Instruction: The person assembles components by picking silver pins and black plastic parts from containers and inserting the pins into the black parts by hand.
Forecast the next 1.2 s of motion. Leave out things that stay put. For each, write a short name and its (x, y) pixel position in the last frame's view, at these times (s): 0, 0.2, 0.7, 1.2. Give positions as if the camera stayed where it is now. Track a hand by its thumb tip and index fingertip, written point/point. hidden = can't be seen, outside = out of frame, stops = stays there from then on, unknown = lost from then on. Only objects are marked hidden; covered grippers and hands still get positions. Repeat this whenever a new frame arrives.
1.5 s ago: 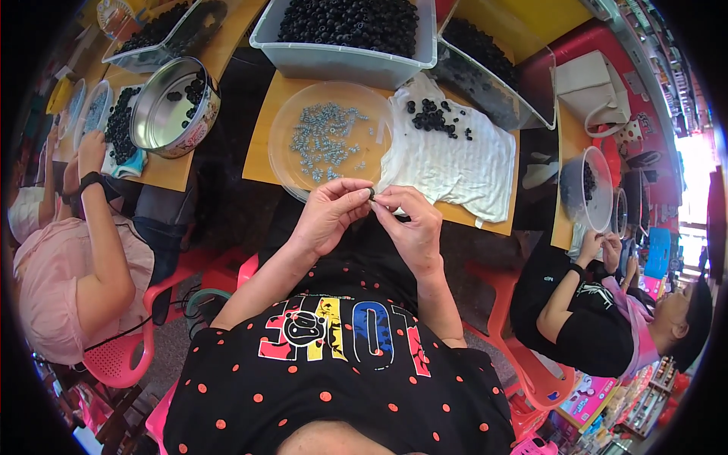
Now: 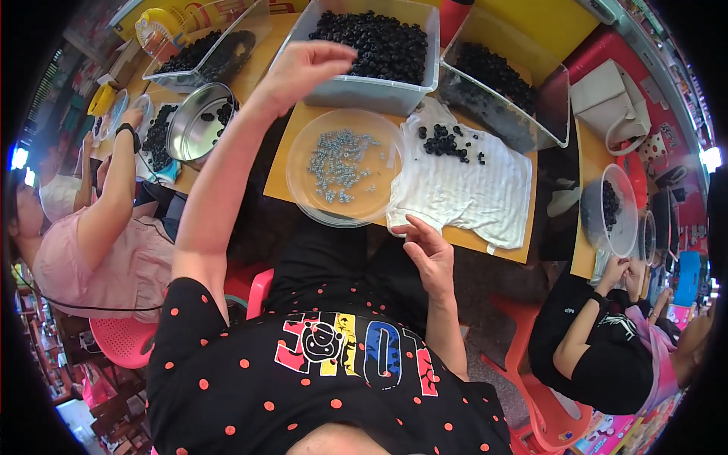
left hand: (345, 67)/(352, 55) (344, 146)/(347, 143) (339, 175)/(344, 169) (347, 162)/(350, 158)
right hand: (403, 246)/(408, 216) (409, 239)/(412, 217) (404, 243)/(404, 224) (418, 237)/(418, 220)

